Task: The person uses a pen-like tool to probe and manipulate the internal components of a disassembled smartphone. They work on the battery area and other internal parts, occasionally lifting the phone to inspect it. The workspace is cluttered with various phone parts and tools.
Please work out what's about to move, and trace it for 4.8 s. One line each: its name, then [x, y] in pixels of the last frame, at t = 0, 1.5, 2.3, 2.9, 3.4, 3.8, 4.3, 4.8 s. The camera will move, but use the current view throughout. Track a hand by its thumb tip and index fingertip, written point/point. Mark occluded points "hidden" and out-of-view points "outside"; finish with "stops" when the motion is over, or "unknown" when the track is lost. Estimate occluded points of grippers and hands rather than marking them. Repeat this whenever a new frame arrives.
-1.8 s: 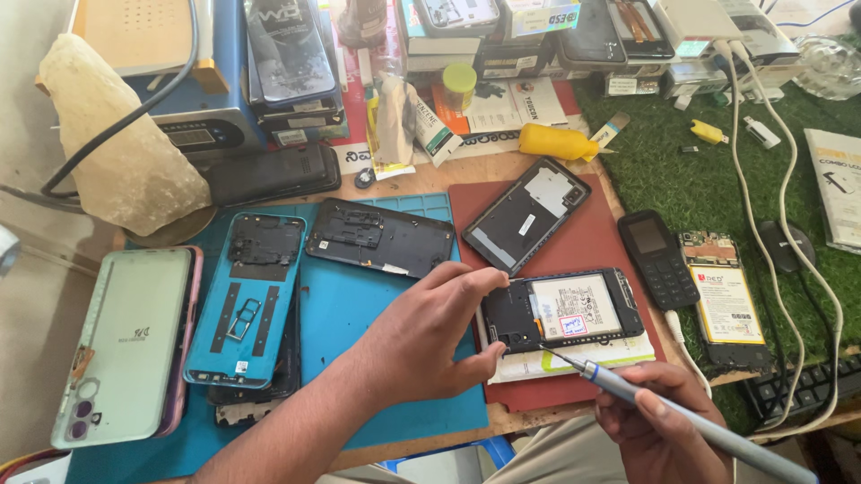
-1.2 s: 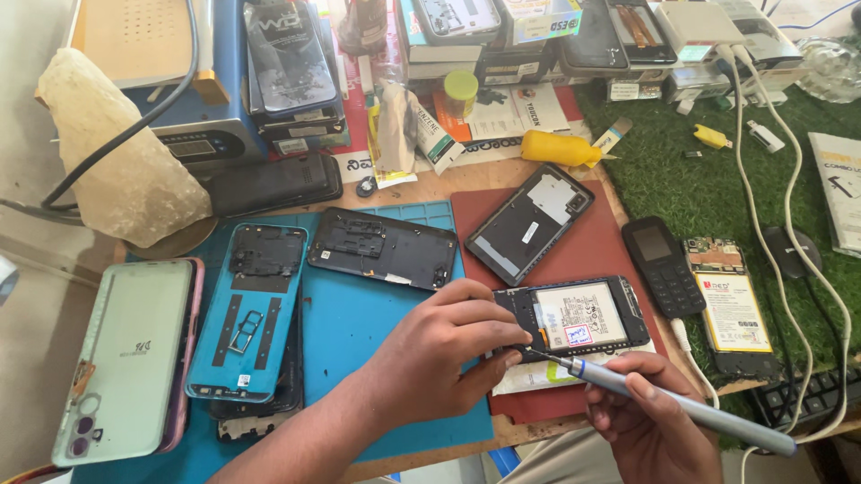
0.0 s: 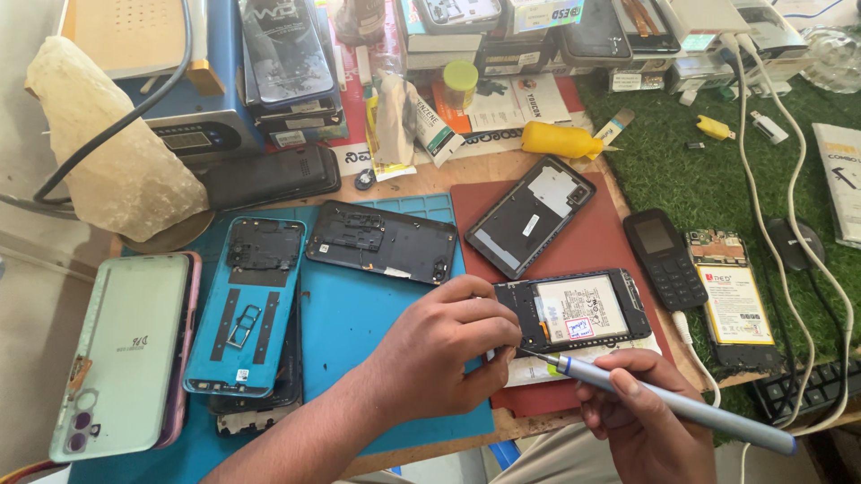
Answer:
grey-blue electric pen screwdriver: [670, 401] [694, 327] [678, 327] [637, 320] [631, 320] [629, 320] [583, 339] [569, 336]
left hand: [503, 358]/[509, 347] [512, 353]/[512, 342] [493, 341]/[504, 319] [493, 340]/[498, 327] stops
right hand: [627, 378]/[604, 364] [622, 331]/[622, 305] [594, 347]/[605, 310] [555, 350]/[567, 314] [551, 353]/[564, 310] [544, 354]/[556, 311] [518, 368]/[528, 332] [511, 368]/[518, 336]

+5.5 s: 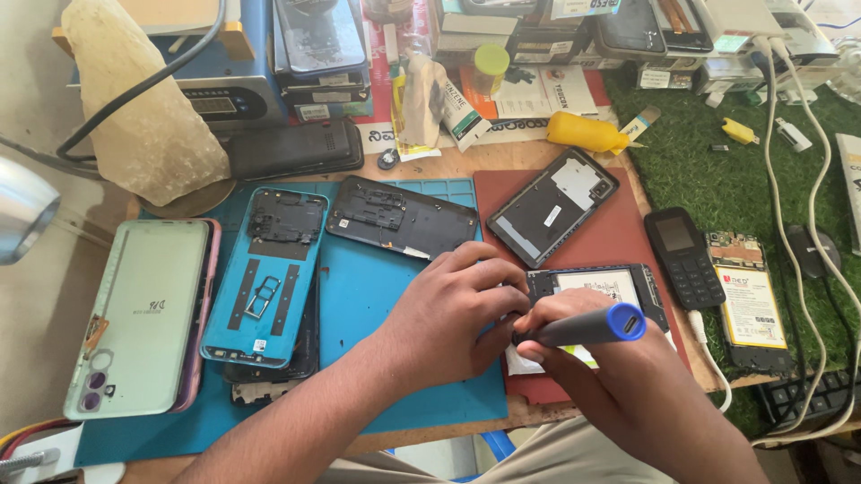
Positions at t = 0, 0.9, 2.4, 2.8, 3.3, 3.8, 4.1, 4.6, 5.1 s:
grey-blue electric pen screwdriver: [587, 328] [599, 345] [694, 190] [643, 159] [648, 158] [727, 269] [728, 312] [717, 314] [718, 318]
left hand: [514, 327]/[518, 312] [510, 326]/[517, 311] [537, 366]/[524, 313] [537, 364]/[523, 314] [536, 363]/[522, 313] [528, 358]/[539, 324] [518, 355]/[545, 339] stops
right hand: [535, 356]/[538, 324] [546, 380]/[535, 337] [649, 205]/[647, 194] [594, 179]/[596, 170] [596, 178]/[597, 168] [667, 291]/[662, 264] [673, 335]/[671, 299] [660, 339]/[659, 302] [660, 342]/[660, 304]

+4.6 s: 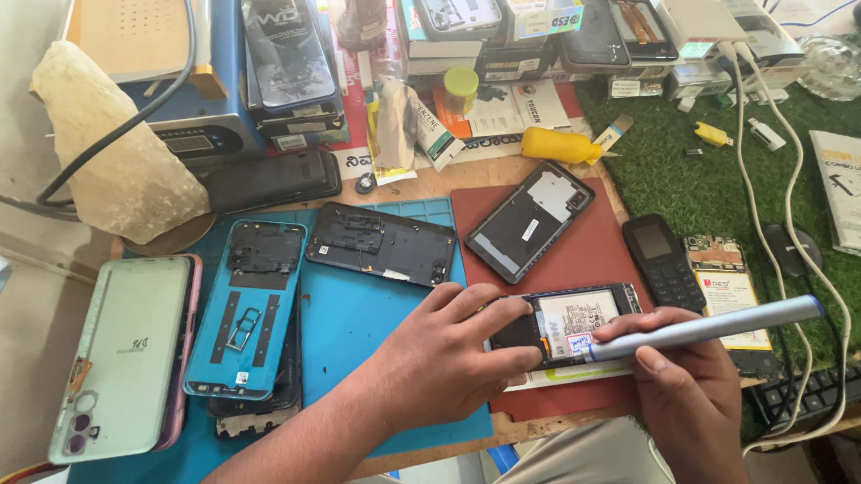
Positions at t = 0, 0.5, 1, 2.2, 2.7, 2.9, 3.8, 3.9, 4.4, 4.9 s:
grey-blue electric pen screwdriver: [702, 329] [704, 332] [702, 332] [642, 359] [612, 375] [618, 370] [692, 357] [690, 357] [668, 372] [637, 360]
right hand: [648, 356]/[645, 318] [648, 359]/[647, 320] [649, 359]/[647, 320] [589, 387]/[590, 348] [575, 398]/[572, 358] [575, 393]/[576, 351] [618, 380]/[622, 343] [615, 380]/[620, 344] [605, 390]/[608, 350] [589, 386]/[586, 354]

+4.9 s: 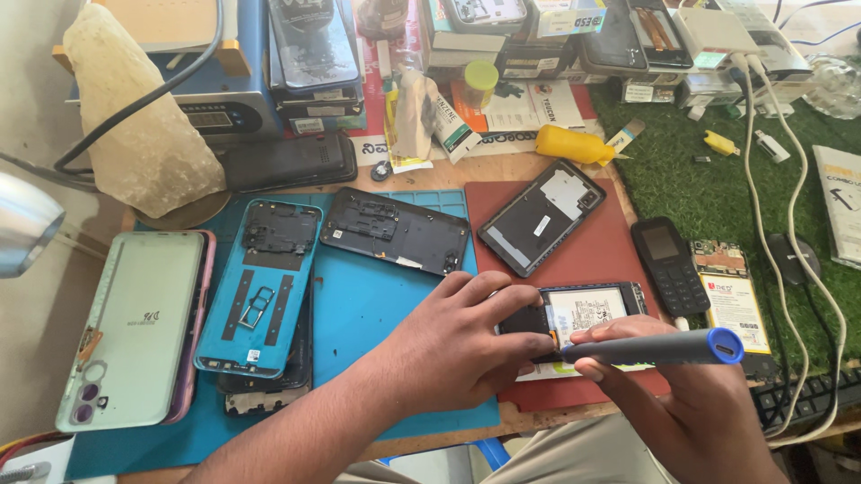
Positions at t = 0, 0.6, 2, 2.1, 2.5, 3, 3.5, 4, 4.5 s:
grey-blue electric pen screwdriver: [648, 350] [643, 355] [714, 290] [718, 289] [757, 290] [759, 294] [762, 305] [687, 241] [730, 254]
opened black smartphone with exposed white battery: [572, 319] [572, 318] [576, 321] [577, 320] [588, 318] [589, 318] [587, 328] [573, 335] [569, 341]
flat white packet with green stripe: [558, 370] [558, 370] [558, 370] [558, 370] [558, 370] [558, 370] [578, 376] [562, 301] [569, 301]
left hand: [507, 370]/[551, 349] [509, 368]/[550, 349] [537, 405]/[514, 361] [543, 403]/[517, 361] [544, 370]/[511, 331] [549, 380]/[523, 279] [547, 392]/[520, 313] [525, 399]/[516, 334] [515, 394]/[511, 339]
right hand: [599, 374]/[597, 343] [595, 378]/[591, 350] [647, 287]/[653, 275] [654, 287]/[660, 273] [680, 285]/[692, 275] [706, 291]/[710, 279] [715, 299]/[726, 290] [643, 243]/[641, 232] [693, 258]/[692, 253]

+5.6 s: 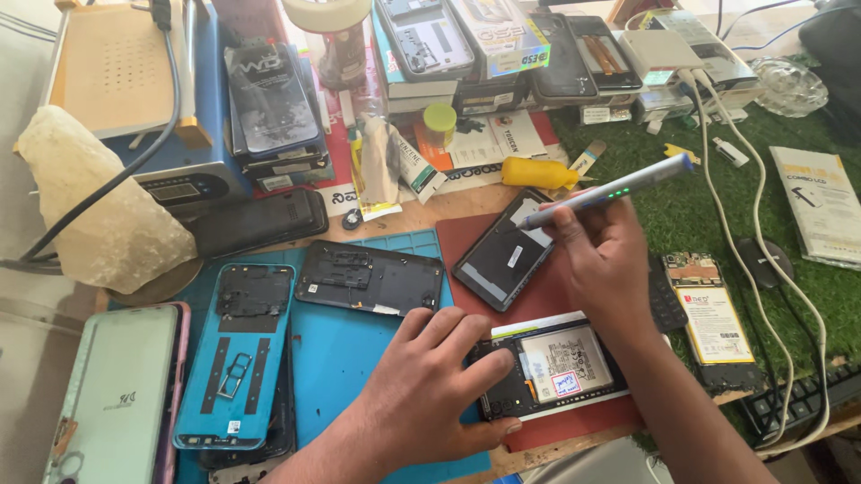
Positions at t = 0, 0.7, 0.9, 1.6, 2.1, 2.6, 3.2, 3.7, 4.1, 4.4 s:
grey-blue electric pen screwdriver: [605, 192] [633, 187] [634, 187] [752, 285] [767, 329] [777, 334] [800, 353] [785, 353] stops
opened black smartphone with exposed white battery: [550, 368] [551, 367] [552, 368] [555, 371] [561, 369] [584, 363] [569, 341] [563, 330] stops
flat white packet with green stripe: [542, 325] [542, 324] [543, 325] [556, 327] [582, 408] [610, 402] [601, 384] [612, 363] [620, 360] [480, 325]
left hand: [509, 431]/[496, 366] [507, 431]/[494, 367] [509, 431]/[495, 367] [505, 430]/[494, 366] [528, 427]/[518, 364] [550, 422]/[540, 354] [538, 394]/[531, 327] [606, 396]/[611, 342] [610, 379]/[620, 343] [612, 363]/[620, 350]
right hand: [565, 211]/[571, 201] [586, 205]/[598, 197] [584, 204]/[598, 195] [701, 288]/[710, 277] [723, 331]/[733, 310] [737, 333]/[743, 312] [758, 353]/[765, 333] [733, 355]/[758, 324] stops

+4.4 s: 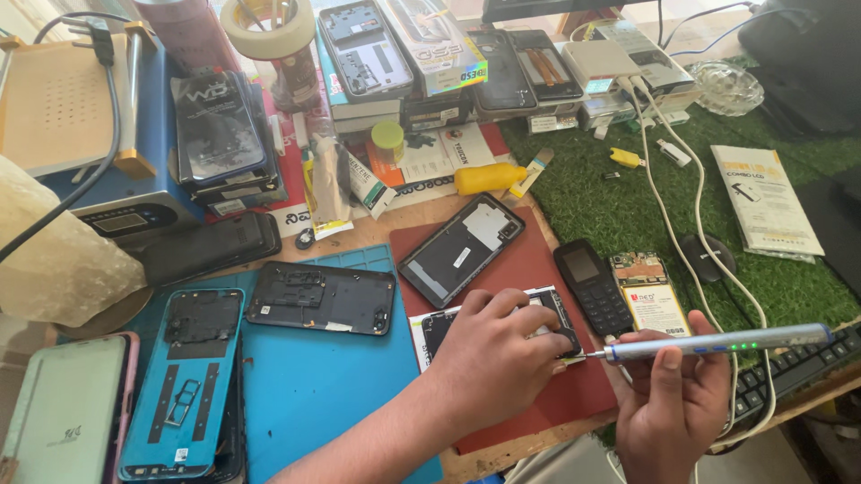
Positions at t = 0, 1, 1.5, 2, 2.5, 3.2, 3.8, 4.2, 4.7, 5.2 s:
grey-blue electric pen screwdriver: [714, 343] [712, 347] [713, 351] [727, 350] [724, 352] [718, 350] [662, 338] [663, 337] [660, 329] [635, 223]
left hand: [553, 366]/[560, 353] [554, 367]/[553, 360] [557, 364]/[552, 358] [569, 385]/[568, 343] [568, 392]/[570, 341] [561, 391]/[570, 341] stops
right hand: [672, 352]/[694, 318] [663, 355]/[687, 320] [661, 358]/[689, 322] [673, 354]/[706, 322] [657, 356]/[698, 319] [639, 355]/[680, 317] [601, 354]/[625, 328] [602, 355]/[625, 330] [605, 351]/[612, 330] [607, 242]/[604, 230]

